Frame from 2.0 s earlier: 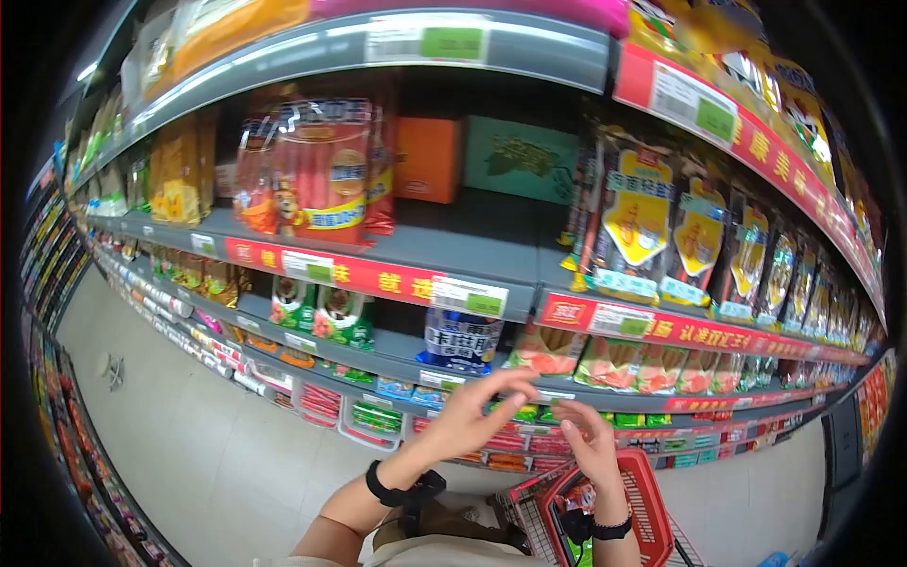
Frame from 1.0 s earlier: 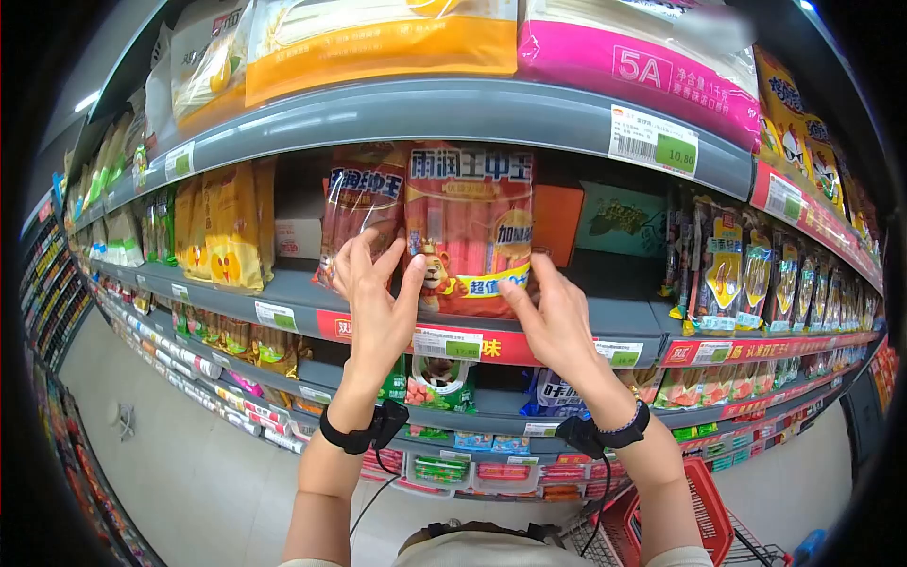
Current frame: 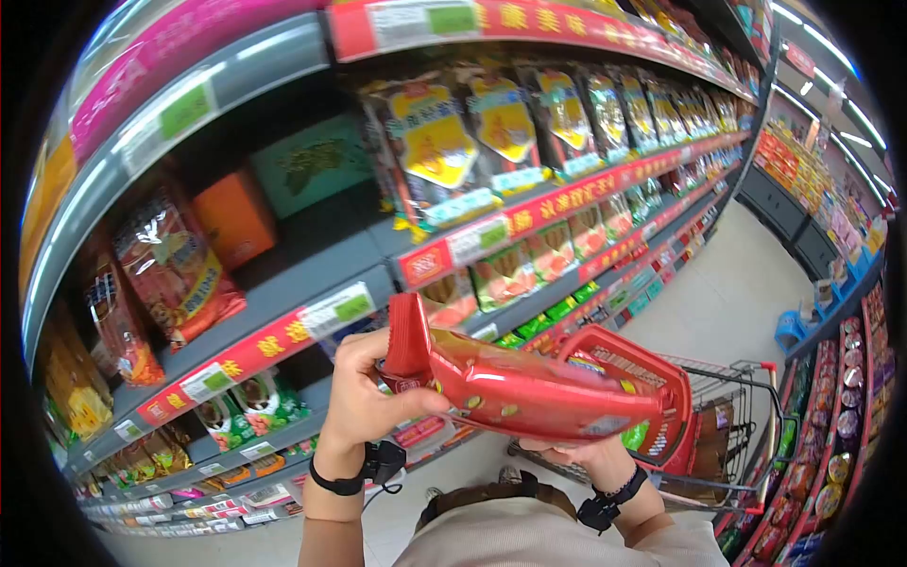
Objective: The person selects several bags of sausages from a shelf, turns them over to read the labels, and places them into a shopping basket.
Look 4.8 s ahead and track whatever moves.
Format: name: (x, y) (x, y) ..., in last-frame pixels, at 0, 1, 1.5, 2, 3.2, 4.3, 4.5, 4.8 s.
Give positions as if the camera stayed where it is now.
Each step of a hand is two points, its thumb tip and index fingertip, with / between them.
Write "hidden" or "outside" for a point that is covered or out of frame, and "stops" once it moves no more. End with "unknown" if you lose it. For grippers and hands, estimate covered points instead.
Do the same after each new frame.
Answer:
red sausage bag with lion mascot: (524, 386) (626, 374) (612, 380) (620, 370) (639, 363) (570, 411) stops
left hand: (461, 420)/(439, 302) (575, 376)/(534, 304) (564, 380)/(526, 304) (563, 366)/(548, 330) (603, 379)/(598, 367) (338, 371)/(333, 336) (144, 323)/(118, 296) (133, 311)/(97, 289)
right hand: (574, 376)/(532, 385) (644, 372)/(615, 386) (629, 380)/(603, 389) (650, 353)/(596, 364) (661, 388)/(653, 377) (436, 345)/(413, 320) (232, 305)/(228, 258) (181, 289)/(191, 263)

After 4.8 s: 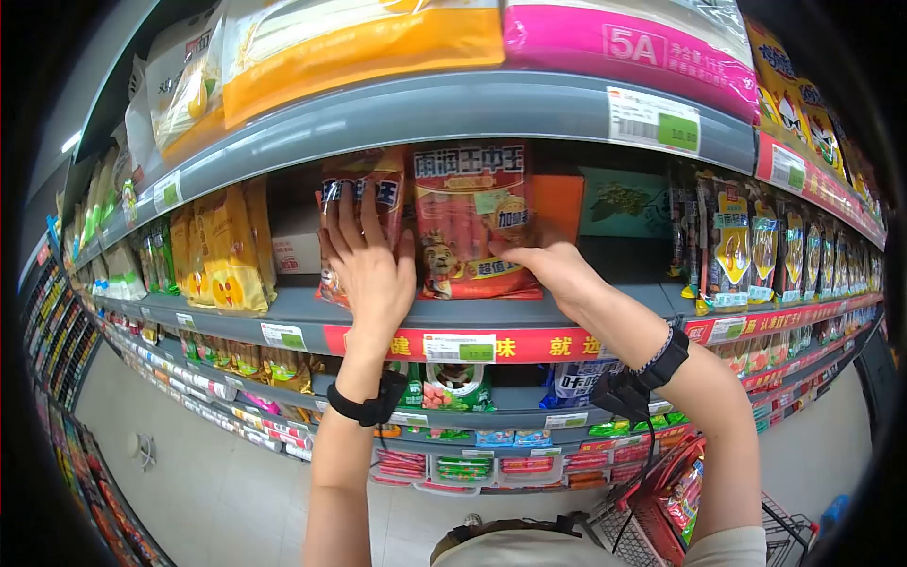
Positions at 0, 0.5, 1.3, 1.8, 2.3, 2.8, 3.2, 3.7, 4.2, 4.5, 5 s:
red sausage bag with lion mascot and green sticker: (473, 220) (544, 238) (708, 410) (757, 440) (768, 450) (735, 469) (692, 483) (705, 473) stops
orange sausage bag with yellow back: (360, 220) (360, 220) (360, 220) (360, 220) (360, 220) (360, 220) (360, 220) (360, 220) (360, 220) (367, 239) (459, 267)
left hand: (402, 234)/(372, 186) (397, 241)/(386, 188) (725, 383)/(698, 309) (783, 405)/(771, 365) (791, 420)/(781, 386) (739, 461)/(725, 452) (676, 489)/(679, 474) (706, 455)/(710, 436) (337, 248)/(297, 235) (347, 246)/(343, 247) (425, 251)/(439, 253)
right hand: (495, 249)/(500, 228) (590, 218)/(578, 217) (739, 428)/(712, 417) (770, 443)/(747, 434) (783, 445)/(762, 438) (753, 474)/(749, 466) (689, 493)/(705, 487) (705, 465)/(710, 454) (692, 435)/(710, 411) (641, 421)/(653, 397) (628, 417)/(633, 389)

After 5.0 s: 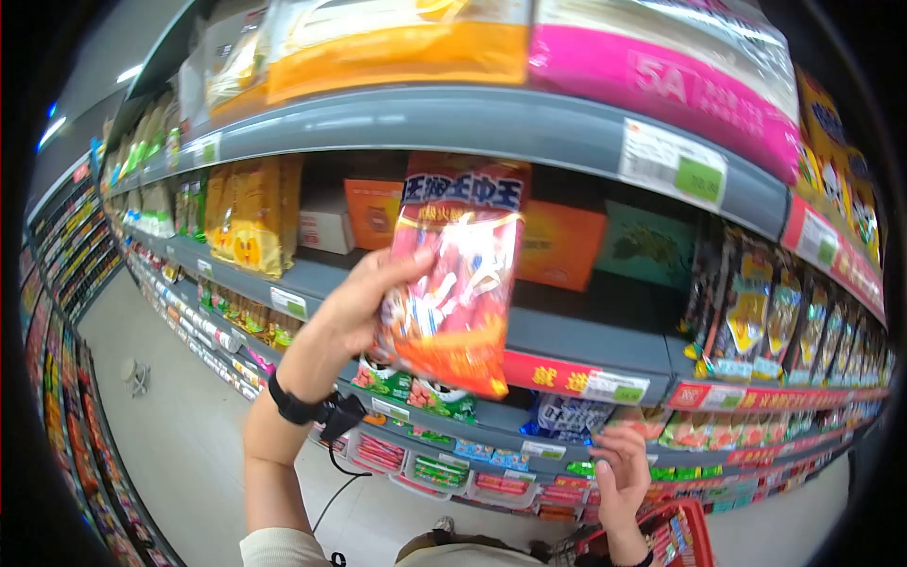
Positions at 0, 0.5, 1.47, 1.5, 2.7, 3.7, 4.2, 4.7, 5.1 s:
orange sausage bag with yellow back: (453, 276) (677, 451) (717, 540) (715, 541) (718, 537) (709, 525) (715, 541) (713, 548) (713, 549)
left hand: (425, 254)/(442, 259) (652, 469)/(655, 433) (731, 487)/(718, 488) (729, 487)/(715, 489) (730, 472)/(719, 486) (702, 452)/(706, 456) (718, 488)/(707, 493) (726, 515)/(703, 510) (727, 512)/(705, 508)
right hand: (596, 463)/(609, 437) (672, 513)/(686, 472) (708, 548)/(689, 540) (706, 548)/(686, 541) (703, 554)/(688, 541) (706, 543)/(692, 542) (713, 551)/(696, 545) (704, 556)/(686, 552) (704, 557)/(686, 552)

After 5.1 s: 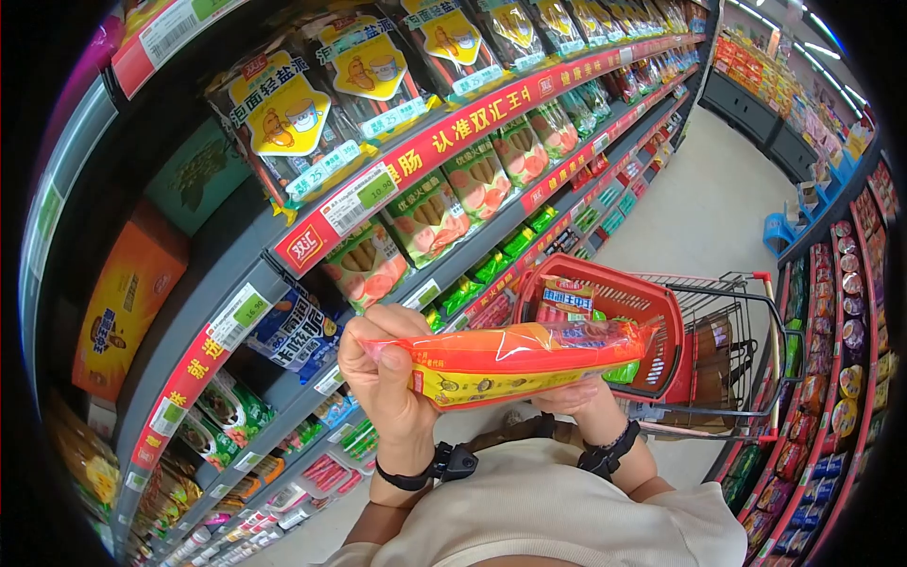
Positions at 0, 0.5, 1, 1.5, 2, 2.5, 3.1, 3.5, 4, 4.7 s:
orange sausage bag with yellow back: (513, 363) (517, 367) (521, 368) (522, 369) (518, 363) (522, 363) (509, 369) (475, 320) (118, 368) (87, 397)
left hand: (393, 355)/(395, 354) (392, 354)/(398, 358) (395, 354)/(400, 363) (387, 352)/(401, 364) (363, 330)/(408, 348) (360, 325)/(407, 353) (337, 341)/(394, 356) (214, 395)/(224, 333) (152, 458)/(118, 401) (100, 428)/(81, 412)
right hand: (567, 339)/(526, 359) (568, 345)/(524, 359) (572, 346)/(526, 360) (580, 342)/(529, 358) (578, 340)/(525, 354) (580, 342)/(533, 358) (563, 335)/(519, 348) (544, 312)/(502, 324) (164, 345)/(167, 312) (113, 397)/(99, 373)

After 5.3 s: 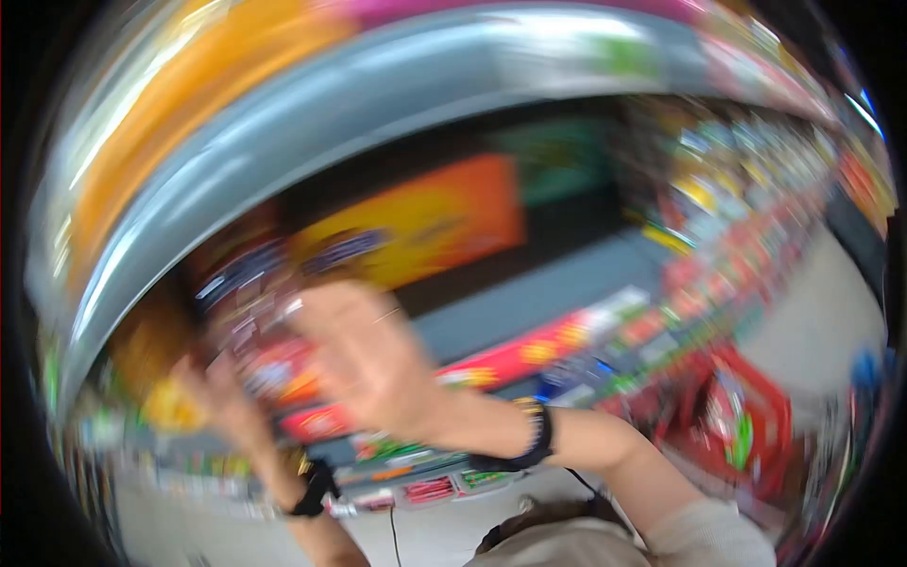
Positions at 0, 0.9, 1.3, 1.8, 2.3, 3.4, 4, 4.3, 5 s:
red sausage bag with lion mascot and green sticker: (724, 407) (725, 403) (743, 400) (751, 381) (545, 342) (388, 260) (395, 260) (391, 259) (388, 250)
orange sausage bag with yellow back: (258, 312) (258, 312) (258, 312) (258, 312) (258, 312) (258, 312) (258, 312) (265, 318) (231, 328)
left hand: (239, 371)/(217, 355) (712, 413)/(705, 414) (716, 415)/(716, 403) (737, 429)/(738, 382) (535, 471)/(464, 389) (373, 349)/(338, 294) (284, 379)/(254, 357) (242, 339)/(221, 321) (209, 345)/(200, 326)
right hand: (328, 369)/(316, 329) (731, 426)/(736, 423) (742, 418)/(737, 422) (740, 389)/(747, 355) (604, 316)/(575, 292) (425, 249)/(430, 224) (422, 256)/(430, 233) (411, 279)/(421, 241) (412, 279)/(423, 240)

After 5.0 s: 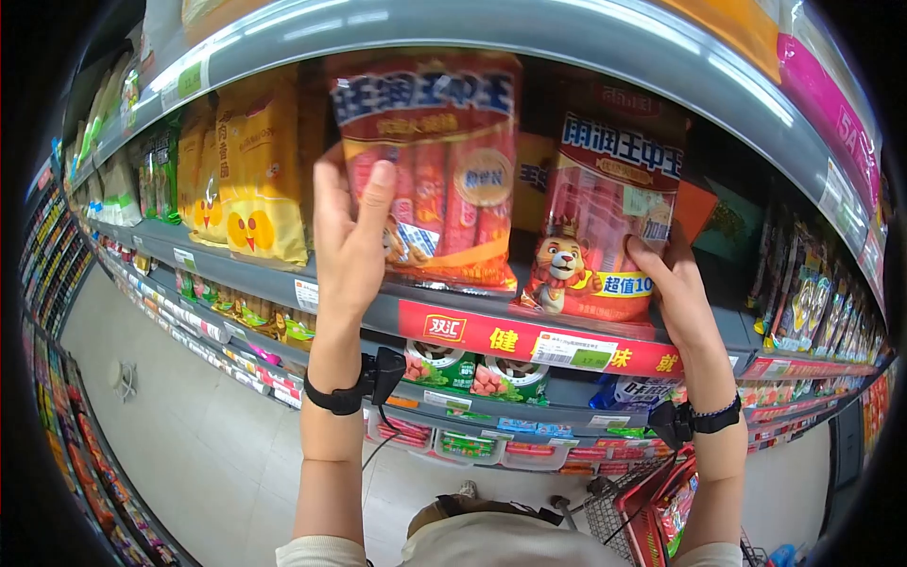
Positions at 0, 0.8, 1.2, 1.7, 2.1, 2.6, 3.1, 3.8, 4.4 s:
red sausage bag with lion mascot and green sticker: (607, 206) (645, 231) (627, 193) (607, 157) (607, 205) stops
orange sausage bag with yellow back: (429, 170) (529, 219) (576, 308) (555, 379) (430, 364) (429, 366) (427, 365) (442, 385) (337, 429)
left hand: (389, 170)/(373, 145) (466, 206)/(456, 183) (500, 313)/(511, 264) (511, 383)/(578, 386) (460, 380)/(538, 396) (443, 377)/(491, 408) (434, 381)/(492, 412) (449, 392)/(517, 418) (386, 437)/(395, 509)
right hand: (635, 245)/(641, 218) (640, 247)/(643, 214) (645, 257)/(638, 236) (642, 250)/(639, 226) (639, 250)/(635, 233) (639, 249)/(634, 231) (641, 249)/(640, 224) stops

